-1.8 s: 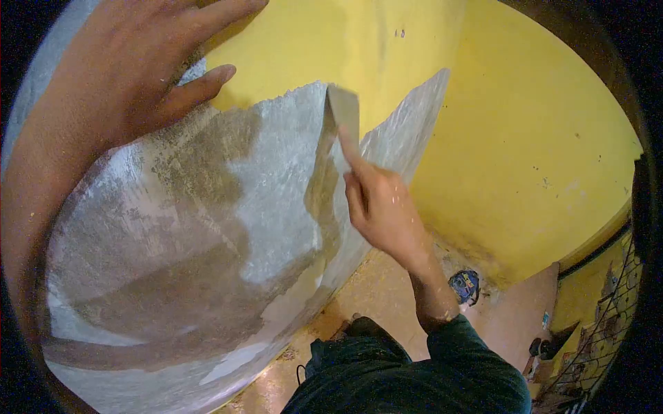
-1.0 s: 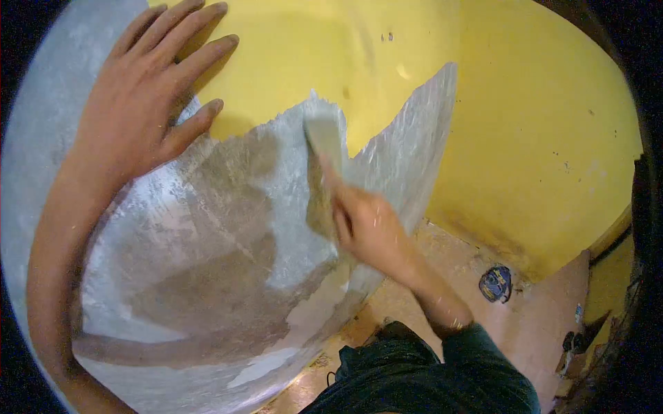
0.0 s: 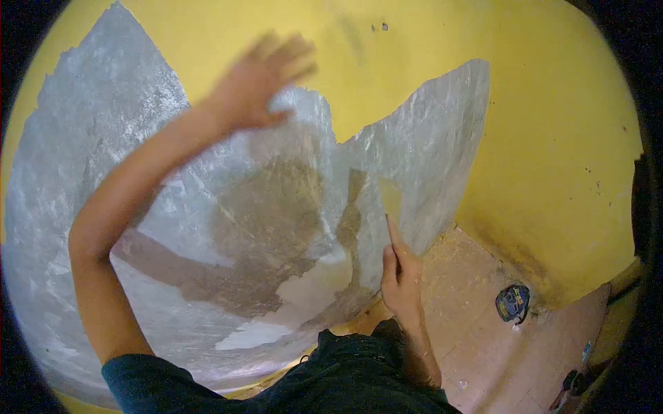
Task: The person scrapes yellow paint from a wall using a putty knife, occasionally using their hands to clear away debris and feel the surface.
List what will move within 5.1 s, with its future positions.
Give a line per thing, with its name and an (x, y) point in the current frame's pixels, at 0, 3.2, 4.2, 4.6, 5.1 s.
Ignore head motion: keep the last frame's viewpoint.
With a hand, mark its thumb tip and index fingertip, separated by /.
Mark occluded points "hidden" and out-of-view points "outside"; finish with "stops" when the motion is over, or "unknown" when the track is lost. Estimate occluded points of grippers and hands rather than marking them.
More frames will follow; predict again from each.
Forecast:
metal putty knife: (393, 208) (340, 102) (340, 109) (340, 129) (339, 114)
left hand: (285, 108)/(314, 67) (225, 54)/(208, 4) (221, 62)/(209, 13) (217, 65)/(214, 14) (222, 71)/(219, 17)
right hand: (388, 246)/(390, 214) (349, 151)/(337, 109) (346, 160)/(335, 112) (347, 167)/(333, 123) (346, 162)/(333, 118)

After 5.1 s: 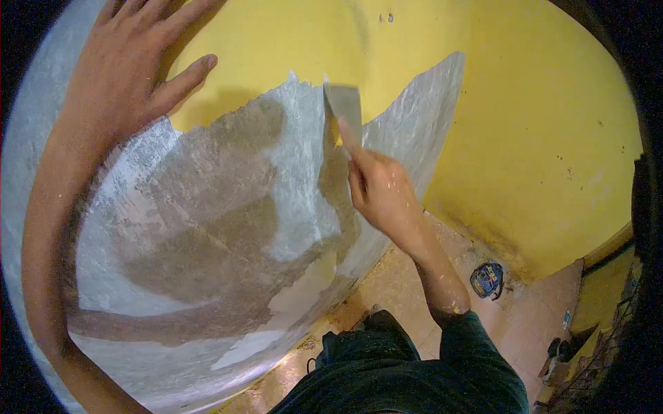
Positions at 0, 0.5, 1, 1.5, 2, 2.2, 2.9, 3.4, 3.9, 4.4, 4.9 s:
metal putty knife: (348, 116) (348, 95) (344, 113) (347, 115) (345, 129) (347, 114) (343, 101) (341, 114) (337, 127) (337, 120) (336, 109)
left hand: (211, 57)/outside (214, 59)/outside (216, 62)/outside (205, 66)/outside (206, 74)/(210, 6) (211, 79)/(213, 7) (213, 87)/(218, 12) (211, 97)/(219, 20) (205, 101)/(214, 27) (204, 106)/(212, 33) (211, 105)/(218, 31)
right hand: (355, 171)/(342, 121) (356, 154)/(343, 105) (354, 169)/(339, 120) (356, 164)/(342, 115) (354, 172)/(340, 123) (354, 168)/(338, 121) (350, 160)/(336, 110) (348, 161)/(335, 111) (345, 175)/(331, 124) (344, 170)/(330, 118) (342, 167)/(327, 115)

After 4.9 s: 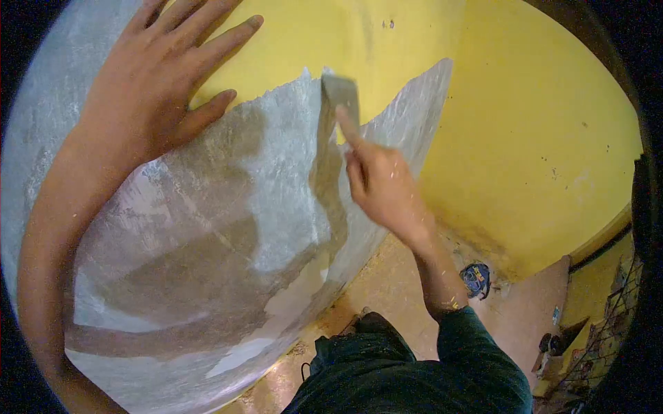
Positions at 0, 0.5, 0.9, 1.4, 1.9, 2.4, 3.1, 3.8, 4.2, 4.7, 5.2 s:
metal putty knife: (346, 106) (342, 92) (345, 126) (345, 99) (344, 86) (341, 103) (342, 120) (340, 98) (347, 114) (342, 107) (344, 105)
left hand: (230, 92)/(245, 19) (231, 90)/(244, 19) (231, 96)/(244, 21) (218, 90)/(259, 21) (208, 96)/(263, 21) (231, 100)/(246, 26) (208, 93)/(265, 23) unknown
right hand: (350, 162)/(338, 111) (350, 149)/(340, 96) (349, 169)/(343, 120) (350, 161)/(339, 107) (346, 150)/(335, 95) (346, 165)/(331, 114) (353, 165)/(338, 114) (350, 158)/(336, 104) stops

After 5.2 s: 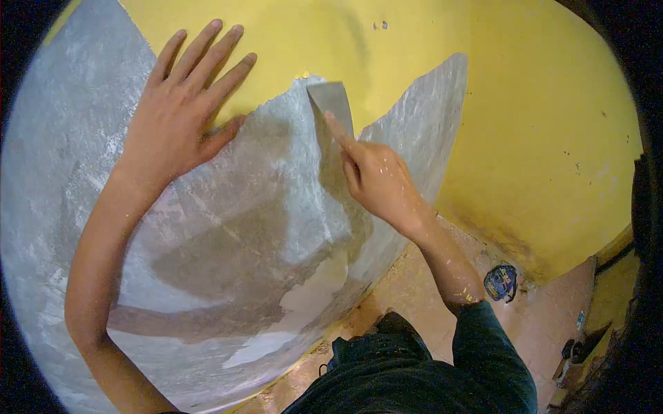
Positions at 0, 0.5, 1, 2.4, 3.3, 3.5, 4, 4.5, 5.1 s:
metal putty knife: (334, 111) (331, 111) (326, 90) (353, 98) (356, 109) (352, 86) (355, 100) (353, 88) (352, 83)
left hand: (228, 112)/(252, 53) (247, 89)/(263, 33) (260, 81)/(276, 25) unknown
right hand: (348, 157)/(329, 111) (344, 166)/(328, 117) (338, 153)/(324, 101) (369, 150)/(353, 106) (366, 154)/(352, 109) (364, 140)/(352, 95) (368, 148)/(353, 105) (369, 138)/(353, 93) (368, 132)/(353, 89)

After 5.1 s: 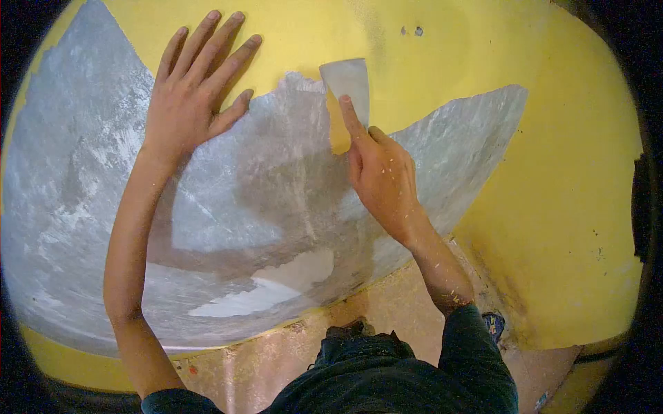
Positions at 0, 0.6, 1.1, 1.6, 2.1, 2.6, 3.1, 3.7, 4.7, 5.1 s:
metal putty knife: (350, 93) (348, 107) (347, 100) (349, 103) (348, 113) (345, 95) (335, 80) (341, 109) (337, 88) (332, 105)
right hand: (357, 150)/(346, 100) (356, 162)/(344, 113) (357, 159)/(345, 109) (356, 154)/(344, 104) (356, 164)/(344, 112) (353, 157)/(341, 104) (345, 147)/(330, 90) (351, 166)/(336, 116) (342, 151)/(330, 96) (339, 159)/(323, 107)

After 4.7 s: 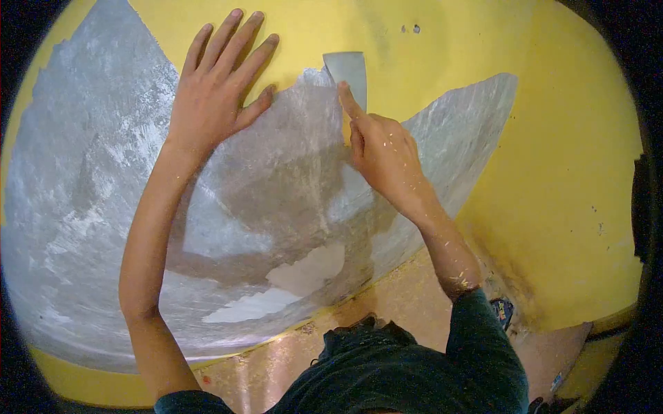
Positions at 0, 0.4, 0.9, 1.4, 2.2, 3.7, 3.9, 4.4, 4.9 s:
metal putty knife: (350, 83) (346, 99) (345, 94) (345, 88) (342, 92) (339, 103) (339, 79) (342, 74) (370, 120)
right hand: (358, 141)/(345, 90) (354, 149)/(339, 100) (359, 144)/(341, 100) (348, 145)/(339, 99) (346, 145)/(335, 96) (345, 155)/(331, 104) (348, 139)/(334, 87) (343, 134)/(332, 81) (369, 170)/(368, 126)

